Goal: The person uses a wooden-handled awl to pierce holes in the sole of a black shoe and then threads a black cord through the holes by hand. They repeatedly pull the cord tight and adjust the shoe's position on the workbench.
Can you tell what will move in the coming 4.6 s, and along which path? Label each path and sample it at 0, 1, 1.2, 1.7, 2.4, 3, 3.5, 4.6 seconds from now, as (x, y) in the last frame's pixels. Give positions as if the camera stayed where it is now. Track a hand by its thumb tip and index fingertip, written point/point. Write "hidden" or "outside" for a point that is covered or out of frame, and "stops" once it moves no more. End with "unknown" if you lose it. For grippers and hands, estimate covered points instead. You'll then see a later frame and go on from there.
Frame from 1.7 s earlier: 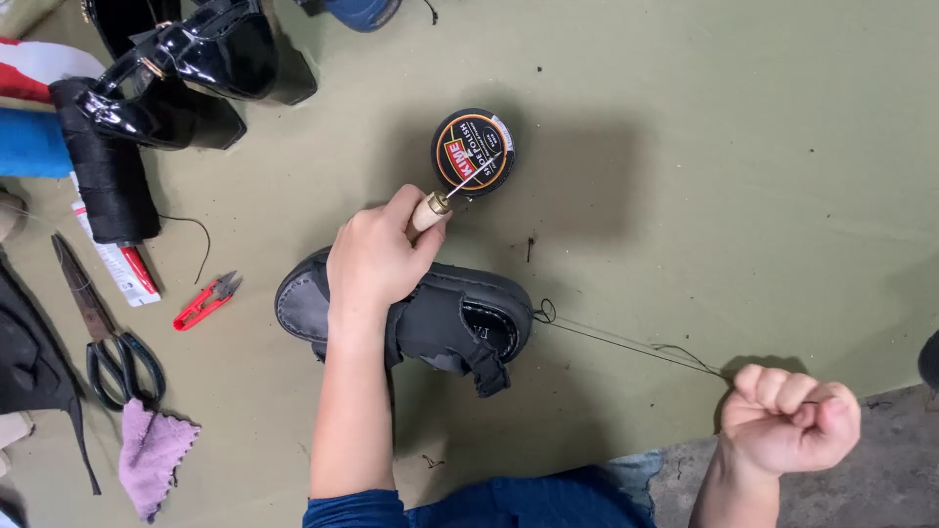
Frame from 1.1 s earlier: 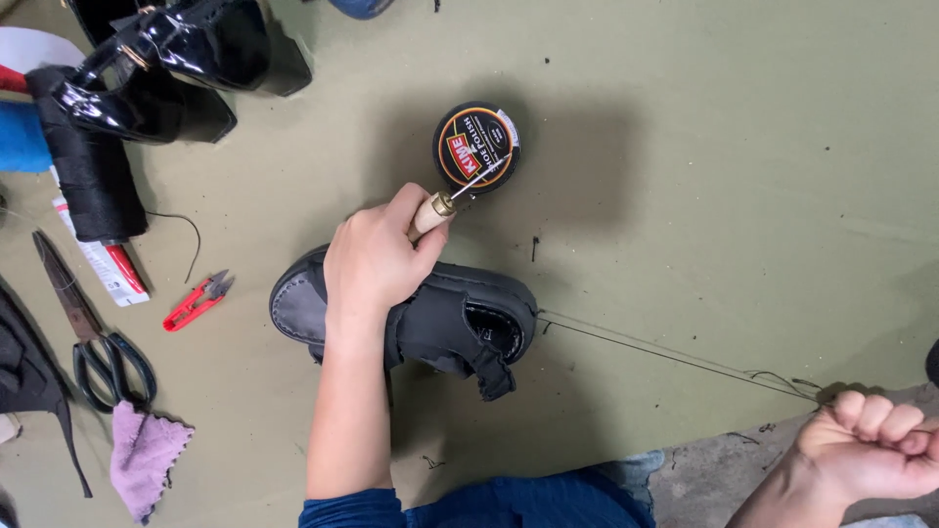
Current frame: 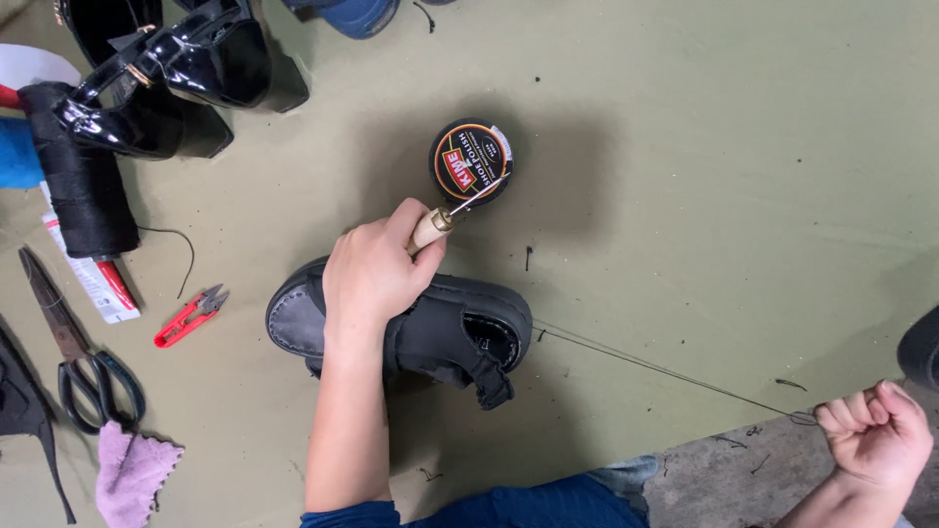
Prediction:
black sandal: (402, 323) (367, 375) (324, 379) (288, 374) (320, 318) (326, 293) (325, 298) (315, 325)
wooden-handled awl: (440, 220) (308, 278) (280, 282) (274, 375) (327, 380) stops
black cord: (675, 374) (555, 489) hidden hidden hidden hidden hidden hidden
left hand: (433, 236)/(413, 237) (300, 300)/(305, 315) (246, 327)/(237, 334) (257, 444)/(226, 434) (386, 422)/(375, 404) (402, 393)/(392, 388) (380, 397)/(374, 419) (336, 386)/(352, 406)
right hand: (880, 386)/(883, 424) (453, 442)/(453, 320) (430, 418)/(404, 331) (381, 426)/(389, 347) (416, 381)/(440, 332) (421, 385)/(428, 323) (415, 379)/(430, 321) (428, 369)/(452, 330)

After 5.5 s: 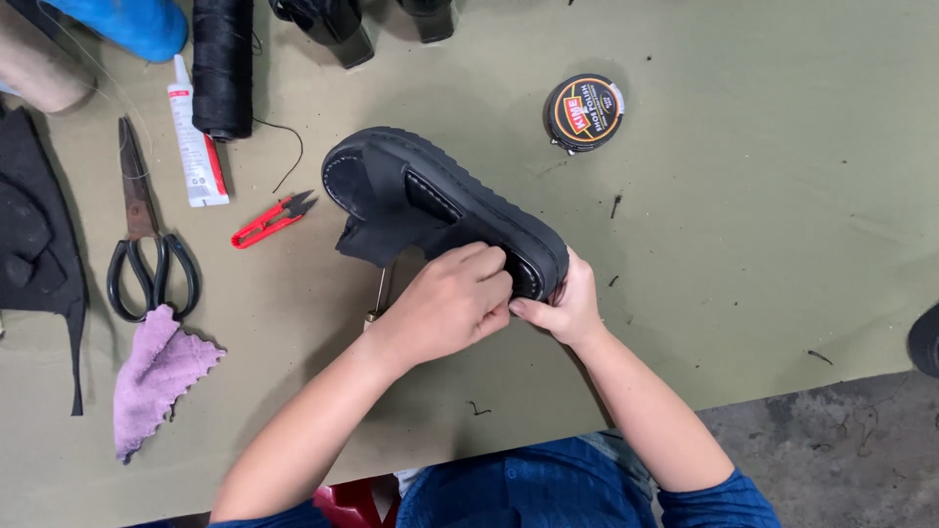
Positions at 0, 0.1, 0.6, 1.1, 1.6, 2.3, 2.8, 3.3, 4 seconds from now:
black sandal: (443, 210) (440, 208) (429, 233) (430, 249) (422, 240) (429, 247) (439, 310) (450, 294) (448, 300)
wooden-handled awl: (374, 312) (374, 312) (374, 312) (374, 312) (374, 312) (378, 325) (285, 485) (457, 346) (460, 357)
black cord: hidden hidden hidden hidden (651, 261) (739, 242) stops
left hand: (511, 291)/(478, 312) (507, 286)/(474, 311) (486, 335)/(463, 331) (427, 301)/(433, 290) (427, 265)/(437, 262) (389, 370)/(348, 330) (278, 514)/(289, 501) (474, 348)/(469, 309) (477, 335)/(459, 303)
right hand: (508, 301)/(530, 257) (504, 300)/(526, 254) (496, 318)/(516, 270) (507, 302)/(512, 285) (736, 331)/(733, 293) (501, 305)/(518, 222) (550, 331)/(555, 307) (499, 394)/(488, 349) (498, 371)/(471, 366)

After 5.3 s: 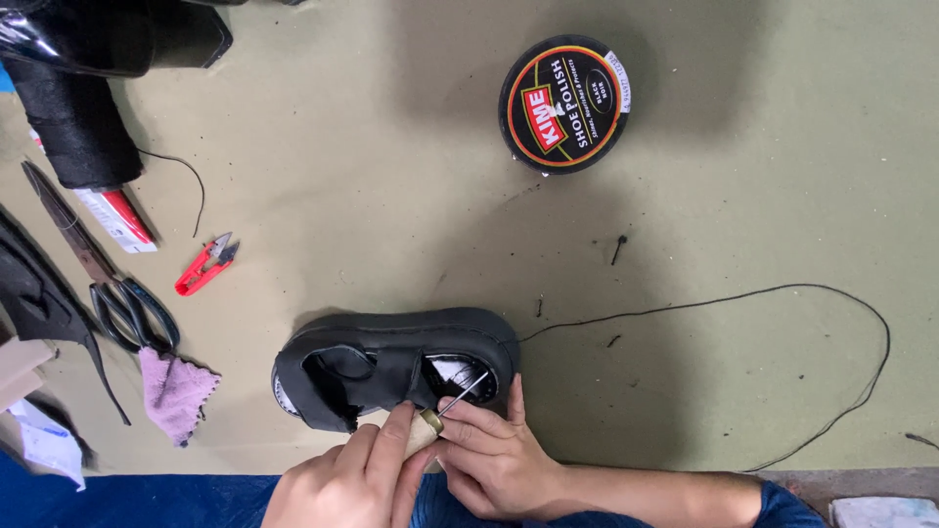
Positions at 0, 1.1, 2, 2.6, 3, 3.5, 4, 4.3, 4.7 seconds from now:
black sandal: (396, 370) (391, 358) (394, 357) (342, 467) (304, 524) (344, 496) (358, 484) (375, 445) (377, 417)
wooden-handled awl: (427, 422) (439, 405) (472, 382) outside outside outside outside (465, 489) (467, 455)
black cord: (822, 286) (822, 286) (822, 286) (822, 286) (650, 380) (666, 383) (643, 305) (647, 297) (629, 281)
left hand: (426, 446)/(402, 401) (434, 432)/(417, 388) (464, 405)/(444, 398) outside/(393, 514) outside outside outside/(438, 514) (472, 487)/(459, 473) (477, 462)/(462, 439)
right hand: (446, 459)/(437, 454) (445, 453)/(438, 448) (442, 461)/(441, 452) (530, 453)/(512, 347) outside outside (608, 411)/(603, 371) (646, 369)/(641, 345) (608, 335)/(612, 318)

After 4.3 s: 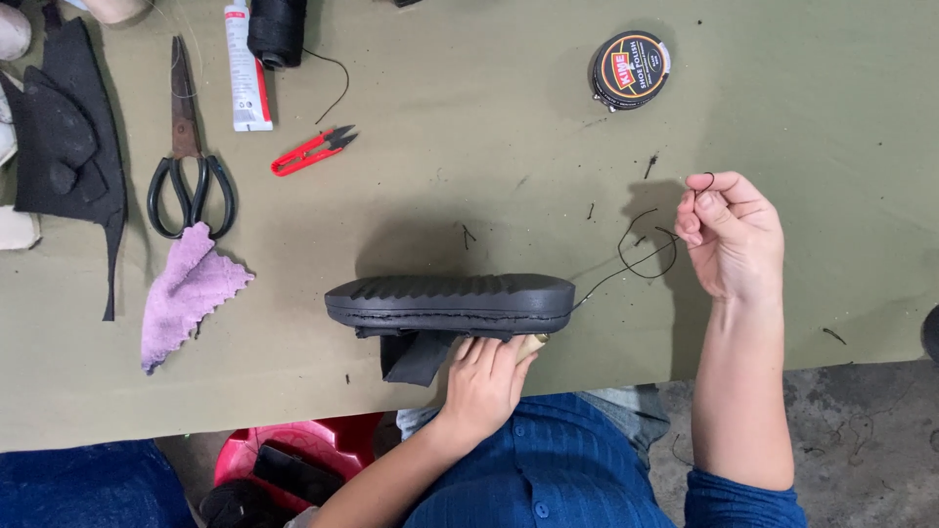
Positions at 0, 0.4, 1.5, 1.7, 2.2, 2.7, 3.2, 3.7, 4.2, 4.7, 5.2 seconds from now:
black sandal: (448, 311) (447, 294) (443, 260) (443, 257) (496, 194) (458, 190) (360, 177) (341, 166) (339, 168) (335, 176) (338, 182)
wooden-handled awl: (533, 343) (531, 323) (533, 288) (532, 287) (556, 236) (480, 237) (424, 211) (403, 200) (408, 209) (400, 217) (407, 232)
black cord: (646, 257) (628, 252) (576, 242) (571, 248) (611, 232) (606, 223) (601, 213) stops
left hand: (532, 353)/(522, 340) (533, 338)/(521, 320) (536, 314)/(522, 287) (538, 310)/(522, 285) (559, 273)/(550, 235) (481, 272)/(468, 227) (431, 245)/(409, 204) (401, 238)/(378, 200) (394, 251)/(407, 226) (403, 256)/(374, 219) (405, 284)/(405, 251)
right hand: (698, 195)/(693, 183) (660, 202)/(663, 190) (594, 241)/(595, 228) (589, 248)/(589, 237) (590, 224)/(631, 171) (514, 223)/(576, 153) (443, 189)/(467, 123) (421, 175)/(449, 107) (415, 172)/(439, 101) (411, 177)/(432, 109) (415, 184)/(435, 110)

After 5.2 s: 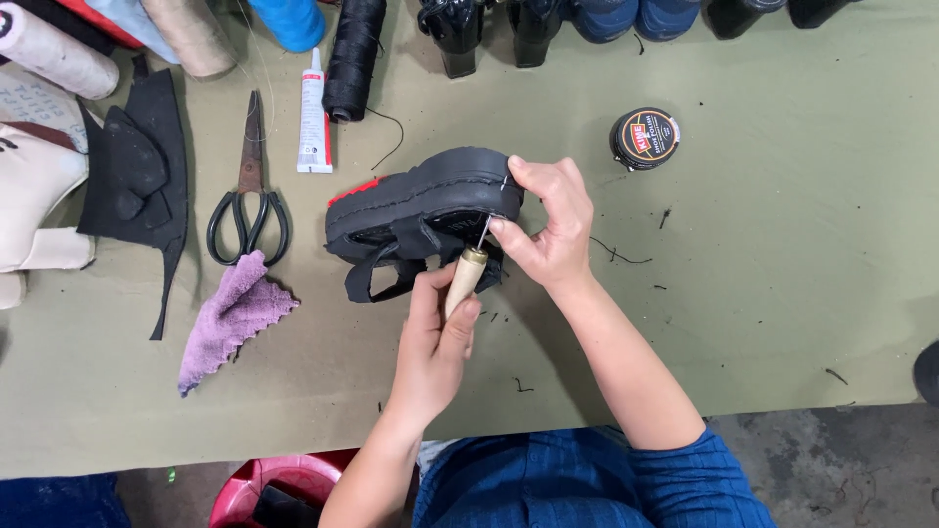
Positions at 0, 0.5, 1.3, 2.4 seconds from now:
black sandal: (423, 214) (419, 216) (502, 214) (499, 242)
wooden-handled awl: (471, 261) (457, 271) (483, 295) (521, 226)
black cord: (615, 255) (618, 253) (562, 184) (599, 254)
left hand: (468, 306)/(466, 278) (448, 300)/(435, 270) (470, 334)/(456, 294) (535, 241)/(527, 251)
right hand: (489, 219)/(509, 160) (482, 219)/(503, 164) (582, 191)/(599, 161) (611, 247)/(612, 236)

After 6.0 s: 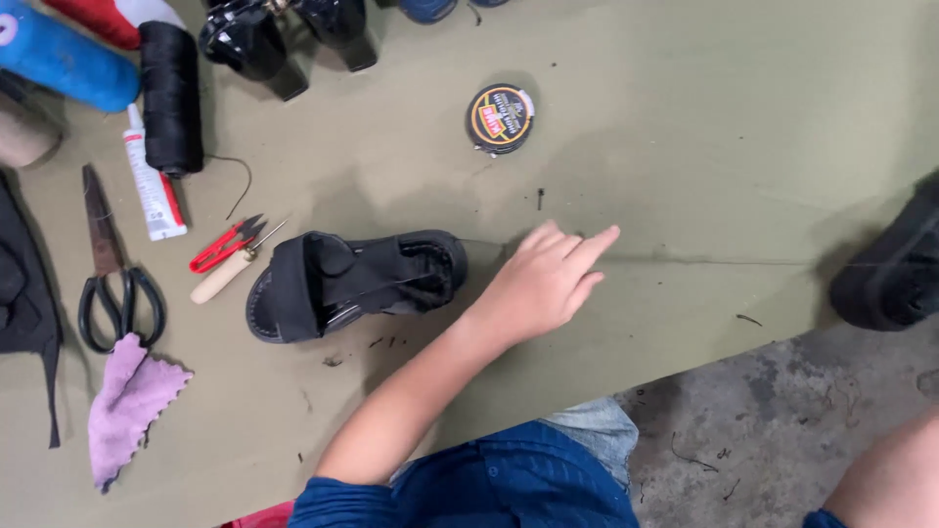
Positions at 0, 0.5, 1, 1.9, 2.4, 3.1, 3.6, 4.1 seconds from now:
black cord: hidden (656, 251) (622, 230) (526, 257) (608, 245) (512, 258) (518, 266) (600, 241)
left hand: (592, 274)/(611, 232) (509, 273)/(522, 271) (500, 260)/(510, 261) (478, 260)/(497, 267) (475, 257)/(493, 268) (482, 259)/(500, 266) (485, 265)/(498, 271) (476, 269)/(488, 278)

